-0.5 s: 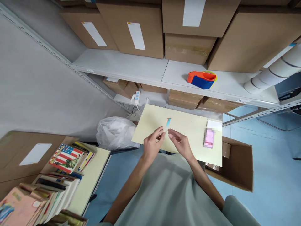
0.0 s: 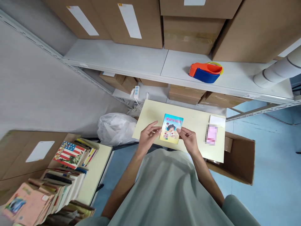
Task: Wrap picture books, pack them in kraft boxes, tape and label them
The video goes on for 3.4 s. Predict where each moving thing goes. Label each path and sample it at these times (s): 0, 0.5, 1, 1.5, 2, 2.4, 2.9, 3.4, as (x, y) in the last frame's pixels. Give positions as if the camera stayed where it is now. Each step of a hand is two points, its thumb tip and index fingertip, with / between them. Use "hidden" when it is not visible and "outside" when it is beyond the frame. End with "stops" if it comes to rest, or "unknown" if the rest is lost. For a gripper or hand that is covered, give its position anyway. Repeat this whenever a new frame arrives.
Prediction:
small blue and yellow picture book: (171, 129) (159, 131) (153, 118) (148, 114) stops
left hand: (161, 130)/(159, 122) (152, 132)/(153, 130) (139, 122)/(141, 117) (120, 127)/(120, 124) (121, 131)/(120, 131) (119, 129)/(118, 130) (105, 124)/(105, 123) (98, 121)/(106, 121)
right hand: (177, 129)/(173, 129) (162, 129)/(162, 130) (149, 119)/(153, 117) (137, 126)/(142, 126) (130, 129)/(136, 130) (127, 127)/(132, 128) (106, 124)/(113, 121) (106, 121)/(117, 125)

